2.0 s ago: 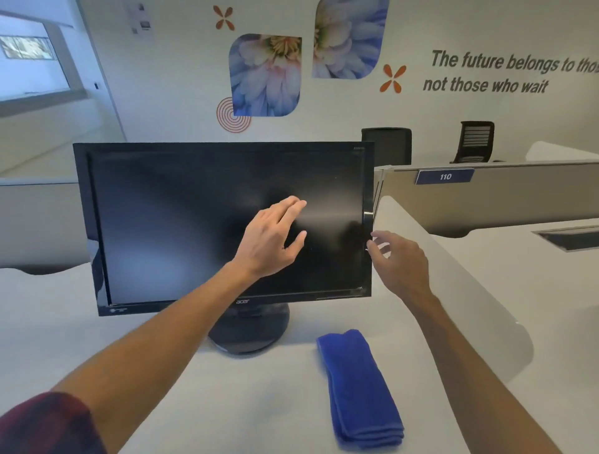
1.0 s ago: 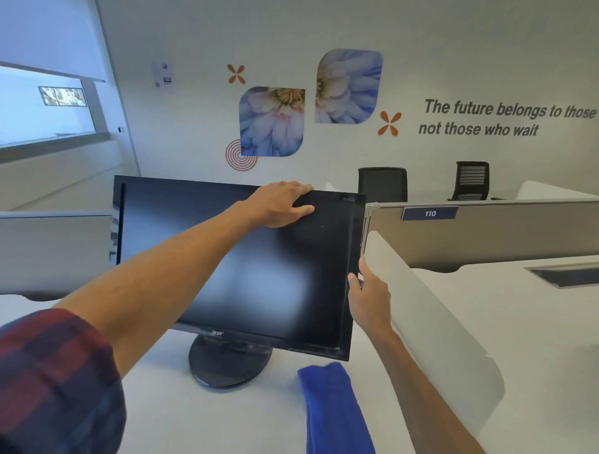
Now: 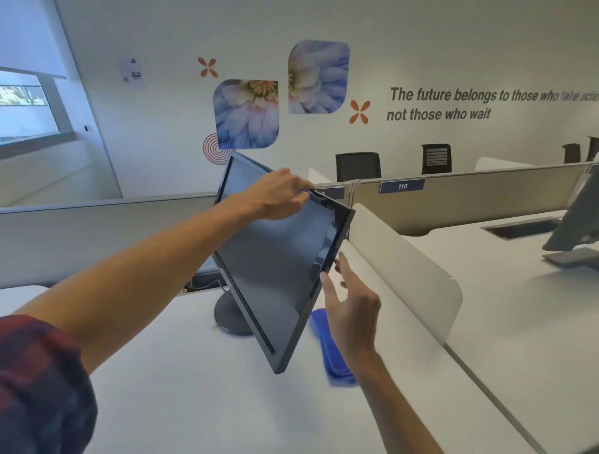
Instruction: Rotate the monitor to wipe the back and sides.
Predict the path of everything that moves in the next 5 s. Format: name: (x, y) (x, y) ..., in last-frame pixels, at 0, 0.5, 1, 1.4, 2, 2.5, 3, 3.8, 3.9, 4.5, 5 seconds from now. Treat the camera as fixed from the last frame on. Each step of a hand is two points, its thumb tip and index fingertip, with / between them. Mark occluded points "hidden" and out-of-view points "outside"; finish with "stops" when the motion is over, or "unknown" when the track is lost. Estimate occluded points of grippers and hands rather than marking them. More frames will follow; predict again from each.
black computer monitor: (270, 255) (262, 261) (257, 267) (257, 247) stops
blue cleaning cloth: (332, 351) (332, 351) (332, 351) (332, 351) (338, 350) (337, 270) (292, 287) (305, 248) (287, 250) (284, 204) (282, 186)
left hand: (303, 192)/(309, 193) (286, 191)/(284, 203) (291, 202)/(269, 224) (367, 252)/(340, 243) (350, 269)/(333, 259) (285, 182)/(300, 185) (279, 194)/(283, 196) (276, 190)/(276, 197) (277, 187)/(273, 199) (287, 177)/(273, 180) (282, 178)/(274, 181)
right hand: (322, 276)/(337, 257) (284, 295)/(299, 269) (285, 301)/(286, 279) (341, 311)/(338, 299) (331, 333)/(330, 315) (336, 238)/(329, 224) (287, 239)/(284, 235) (298, 209)/(291, 211) (282, 228)/(281, 210) (281, 190)/(279, 190) (279, 173)/(282, 173)

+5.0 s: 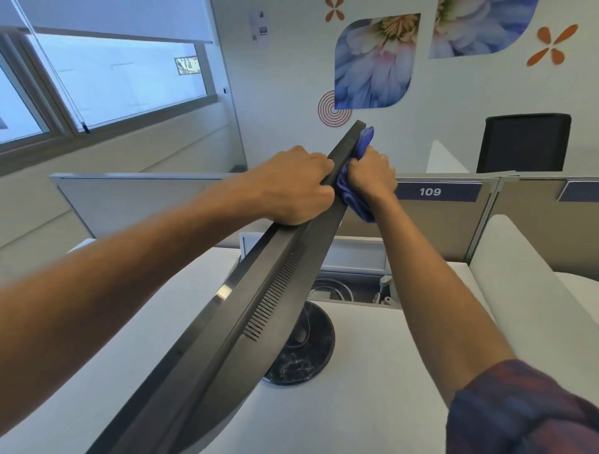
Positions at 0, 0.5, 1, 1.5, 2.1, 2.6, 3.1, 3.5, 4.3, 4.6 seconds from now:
blue cleaning cloth: (356, 183) (341, 234) (370, 186) (351, 279) outside outside outside outside outside (245, 416)
left hand: (329, 185)/(321, 185) (325, 190)/(323, 181) (327, 185)/(320, 189) (320, 180)/(312, 190) (325, 188)/(311, 198) (322, 273)/(325, 215) (293, 305)/(304, 223) (272, 325)/(291, 234) (274, 291)/(293, 225) (319, 243)/(327, 186)
right hand: (355, 160)/(364, 159) (350, 193)/(350, 178) (355, 163)/(364, 155) (327, 221)/(329, 217) (221, 413)/(238, 347) outside (251, 389)/(312, 336) (273, 373)/(274, 351) (251, 376)/(299, 345) (278, 356)/(286, 343)

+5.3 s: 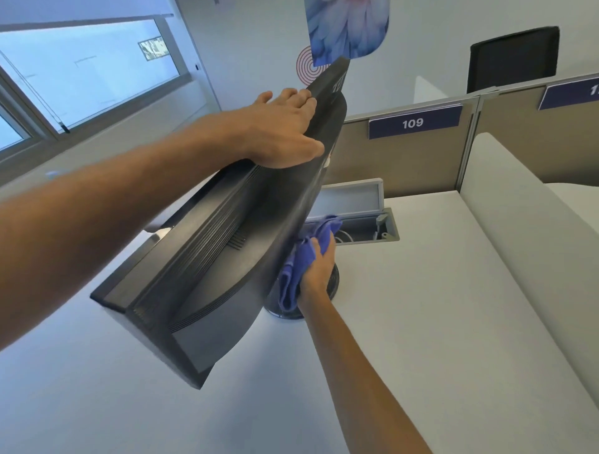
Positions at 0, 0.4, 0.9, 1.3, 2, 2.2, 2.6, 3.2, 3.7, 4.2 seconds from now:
blue cleaning cloth: (301, 260) (306, 217) (326, 171) (319, 209) (338, 178) (339, 154) (311, 248) (349, 288) (398, 339) (348, 346)
left hand: (315, 141)/(314, 92) (319, 131)/(317, 86) (326, 123)/(326, 81) (332, 126)/(330, 84) (330, 126)/(331, 87) (326, 124)/(329, 87) (329, 125)/(326, 95) (351, 219)/(354, 157) (367, 404)/(363, 336) (291, 374)/(273, 344)
right hand: (315, 239)/(320, 233) (312, 188)/(327, 187) (334, 152)/(350, 145) (334, 180)/(342, 173) (346, 160)/(338, 164) (342, 137)/(336, 136) (312, 223)/(310, 219) unknown

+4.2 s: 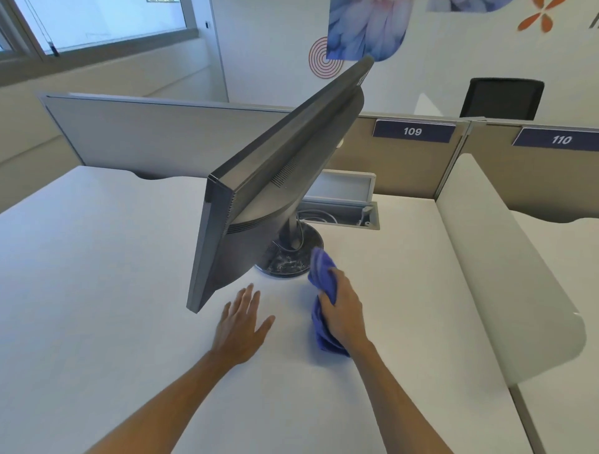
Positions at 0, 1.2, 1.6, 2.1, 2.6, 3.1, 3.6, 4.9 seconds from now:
blue cleaning cloth: (326, 300) (315, 279) (286, 288) (323, 281) (329, 230) (326, 237) (333, 229) (325, 269)
left hand: (274, 315)/(258, 293) (260, 314)/(248, 288) (262, 313)/(249, 288) (276, 293)/(257, 269) (282, 285)/(260, 259) stops
right hand: (322, 291)/(326, 271) (299, 270)/(304, 257) (264, 281)/(267, 263) (313, 255)/(319, 250) (312, 217)/(307, 207) (308, 236)/(296, 234) (317, 223)/(305, 214) (298, 265)/(288, 248)

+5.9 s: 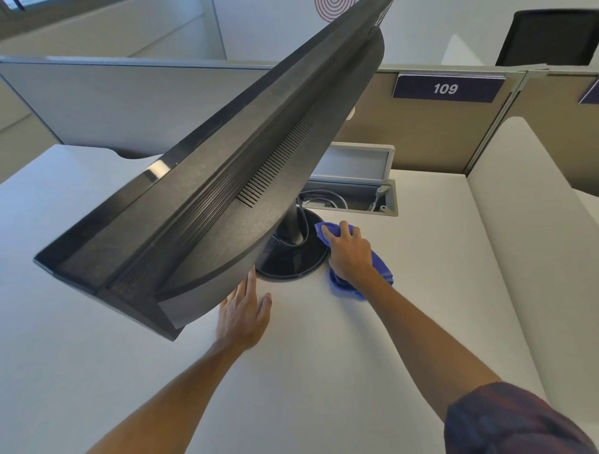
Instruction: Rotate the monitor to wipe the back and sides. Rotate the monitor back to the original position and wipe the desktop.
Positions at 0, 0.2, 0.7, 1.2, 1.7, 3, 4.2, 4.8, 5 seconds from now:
blue cleaning cloth: (356, 262) (365, 275) (318, 294) (294, 285) (354, 251) (387, 328) (406, 351) stops
left hand: (267, 293)/(251, 264) (267, 293)/(251, 263) (266, 295)/(249, 267) (261, 295)/(251, 273) (263, 296)/(249, 269) (320, 329)/(306, 286) (329, 362)/(313, 312) (328, 366)/(313, 313) (333, 364)/(313, 314)
right hand: (332, 253)/(326, 228) (329, 253)/(326, 236) (286, 273)/(289, 262) (272, 274)/(268, 257) (329, 233)/(330, 216) (415, 302)/(373, 294) (379, 328)/(401, 294) (372, 329)/(398, 291) (374, 324)/(400, 292)

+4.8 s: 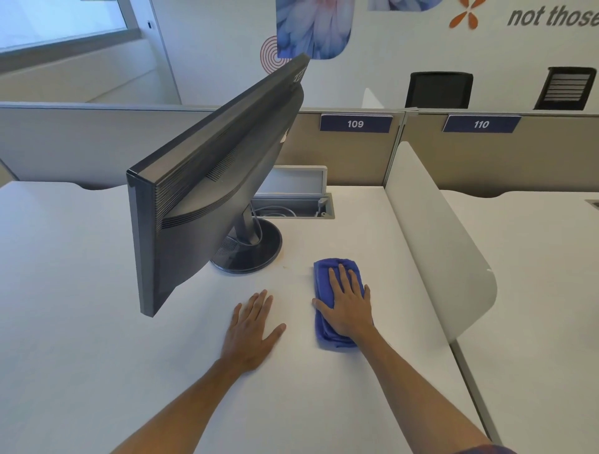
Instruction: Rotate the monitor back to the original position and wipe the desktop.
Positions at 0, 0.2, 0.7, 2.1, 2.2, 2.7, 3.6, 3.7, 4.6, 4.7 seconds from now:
black computer monitor: (223, 183) (223, 183) (223, 183) (225, 199) (227, 201) (255, 200) (277, 183) (275, 182) (273, 169) (275, 170)
left hand: (283, 323)/(269, 291) (286, 321)/(270, 293) (302, 261)/(298, 232) (201, 120)/(256, 101) (203, 120)/(258, 101) (236, 115)/(284, 98) (264, 107)/(300, 76) (267, 109)/(301, 77) (281, 112)/(304, 68) (277, 113)/(298, 70)
right hand: (316, 296)/(335, 268) (318, 293)/(336, 269) (307, 228)/(313, 214) (137, 192)/(197, 142) (149, 193)/(208, 142) (260, 186)/(287, 129) (368, 146)/(391, 112) (374, 140)/(394, 107) (400, 118)/(413, 88) (398, 119)/(414, 88)

